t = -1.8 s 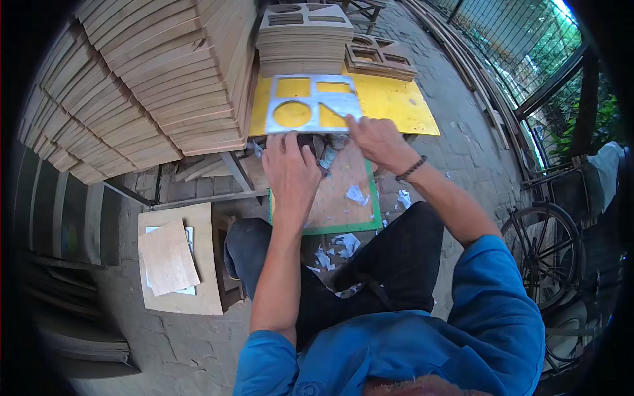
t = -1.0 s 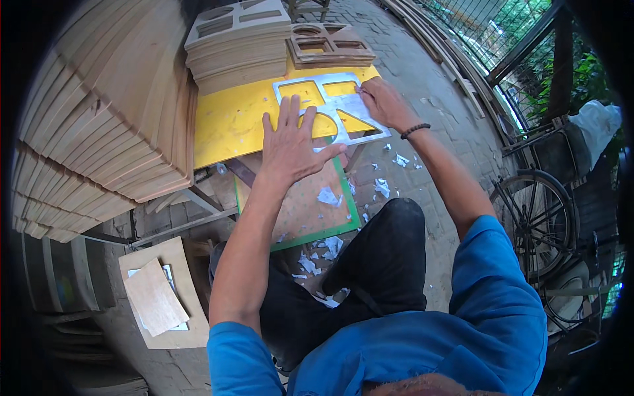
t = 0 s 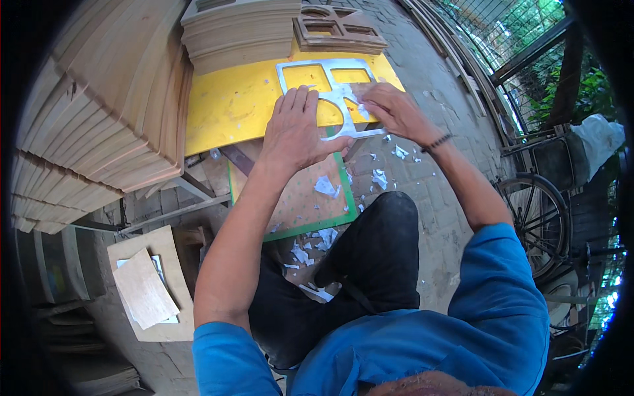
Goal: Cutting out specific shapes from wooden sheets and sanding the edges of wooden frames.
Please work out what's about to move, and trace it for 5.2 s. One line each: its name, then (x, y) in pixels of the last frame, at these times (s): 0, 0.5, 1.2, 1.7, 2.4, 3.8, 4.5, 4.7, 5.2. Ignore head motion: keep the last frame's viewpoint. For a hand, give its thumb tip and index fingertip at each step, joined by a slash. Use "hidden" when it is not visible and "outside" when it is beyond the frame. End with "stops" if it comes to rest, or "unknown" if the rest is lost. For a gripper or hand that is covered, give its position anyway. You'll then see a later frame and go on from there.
left hand: (346, 140)/(313, 91) (350, 139)/(315, 90) (350, 141)/(313, 91) (354, 148)/(318, 97) (353, 145)/(315, 97) (349, 146)/(314, 98) (349, 148)/(319, 99) (353, 148)/(317, 99) (355, 150)/(319, 98)
right hand: (368, 106)/(366, 101) (375, 108)/(370, 101) (338, 91)/(338, 87) (334, 66)/(337, 67) (323, 74)/(324, 73) (389, 65)/(395, 67) (371, 66)/(372, 68) (377, 79)/(378, 80) (373, 73)/(369, 67)

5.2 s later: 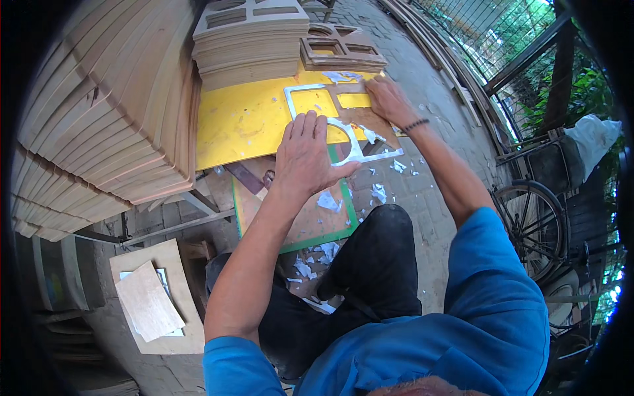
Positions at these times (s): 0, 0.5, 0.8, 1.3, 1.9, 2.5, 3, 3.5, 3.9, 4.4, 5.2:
right hand: (370, 90)/(367, 84) (380, 106)/(380, 107) (385, 120)/(385, 120) (339, 114)/(339, 109) (339, 110)/(342, 109) (374, 108)/(373, 101) (354, 123)/(349, 115) (367, 128)/(365, 122) (370, 132)/(367, 126) (356, 126)/(355, 119) (388, 146)/(386, 142)

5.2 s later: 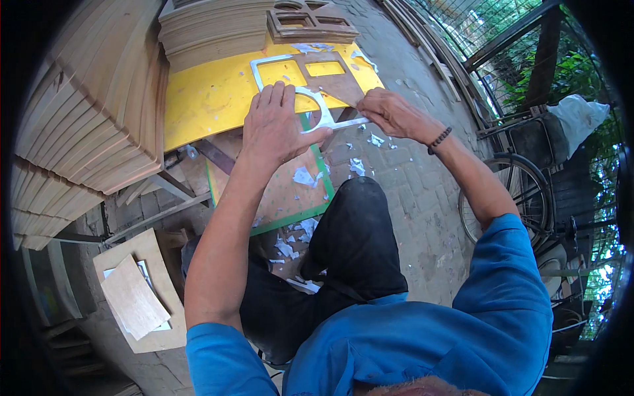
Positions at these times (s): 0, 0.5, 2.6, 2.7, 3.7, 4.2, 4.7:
left hand: (325, 131)/(290, 86) (325, 131)/(289, 86) (284, 105)/(288, 88) (285, 103)/(289, 87) (284, 106)/(287, 84) (285, 106)/(290, 85) (282, 109)/(282, 76)
right hand: (364, 116)/(362, 112) (385, 132)/(384, 129) (321, 103)/(326, 102) (318, 98)/(324, 97) (325, 101)/(330, 100) (314, 83)/(318, 82) (312, 85)/(316, 85)

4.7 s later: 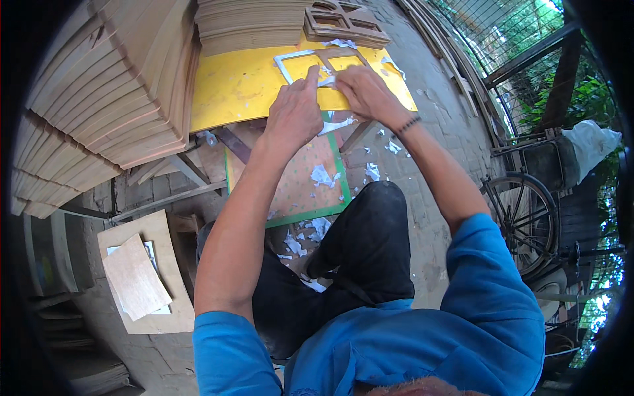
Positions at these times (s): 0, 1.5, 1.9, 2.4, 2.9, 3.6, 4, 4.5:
pink rag: hidden hidden hidden (379, 126) hidden hidden (371, 182) (386, 182)
left hand: (307, 105)/(310, 73) (270, 95)/(282, 72) (289, 93)/(279, 73) (317, 111)/(281, 75) (322, 110)/(284, 75) (322, 109)/(286, 72) (318, 111)/(301, 87) (312, 107)/(309, 107)
right hand: (338, 85)/(342, 85) (308, 120)/(307, 113) (311, 130)/(310, 123) (369, 124)/(369, 121) (351, 127)/(352, 124) (297, 201)/(293, 197) (355, 178)/(352, 175) (386, 166)/(379, 162)

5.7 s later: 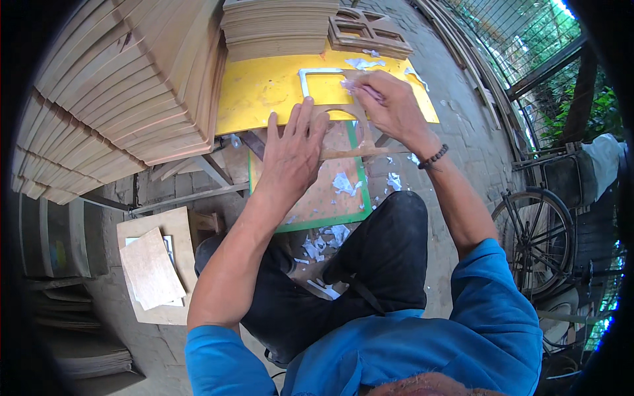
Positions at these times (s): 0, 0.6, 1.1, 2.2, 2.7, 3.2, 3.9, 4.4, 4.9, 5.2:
pink rag: (363, 90) (315, 115) hidden hidden hidden hidden hidden hidden hidden hidden
left hand: (314, 147)/(324, 117) (326, 137)/(325, 146) (327, 136)/(338, 148) (339, 147)/(347, 160) (334, 145)/(346, 156) (338, 146)/(349, 158) (332, 133)/(336, 143) (327, 138)/(328, 146) (332, 143)/(330, 146) (338, 145)/(335, 148)
right hand: (356, 94)/(355, 89) (311, 117)/(317, 116) (304, 87)/(310, 86) (301, 87)/(302, 86) (349, 75)/(355, 75) (382, 72)/(388, 72) (312, 79)/(317, 80) (303, 96)/(307, 98) (299, 91)/(304, 91) (312, 96)/(313, 96)

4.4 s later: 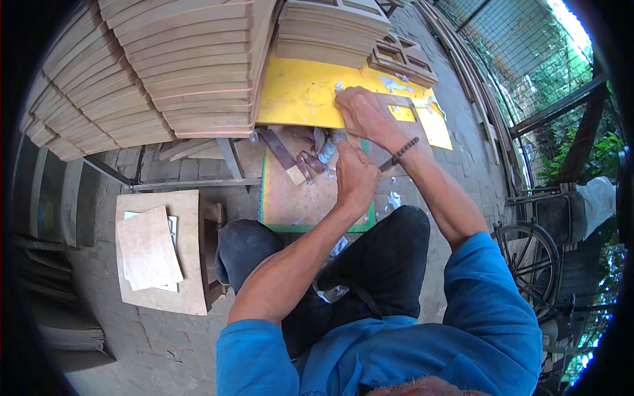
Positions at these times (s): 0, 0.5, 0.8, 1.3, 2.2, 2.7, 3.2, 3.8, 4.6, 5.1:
wooden frame with shape cutouts: (386, 129) (385, 130) (394, 130) (392, 131) (385, 124) (379, 117) (373, 105) (421, 181) (416, 212) (413, 203)
pink rag: hidden hidden hidden hidden hidden hidden (423, 229) (437, 264) (416, 285) (427, 277)
left hand: (359, 146)/(358, 153) (363, 151)/(359, 154) (370, 154)/(366, 156) (365, 151)/(363, 155) (353, 144)/(355, 152) (339, 134)/(342, 142) (334, 126)/(341, 133) (368, 185)/(369, 188) (390, 175)/(384, 177) (387, 191)/(387, 180)
right hand: (343, 102)/(346, 105) (341, 97)/(344, 98) (351, 105)/(352, 105) (354, 120)/(354, 116) (430, 109)/(431, 108) (405, 97)/(405, 99) (423, 221)/(420, 224) (450, 249)/(437, 240) (433, 256)/(419, 258) (439, 252)/(426, 254)

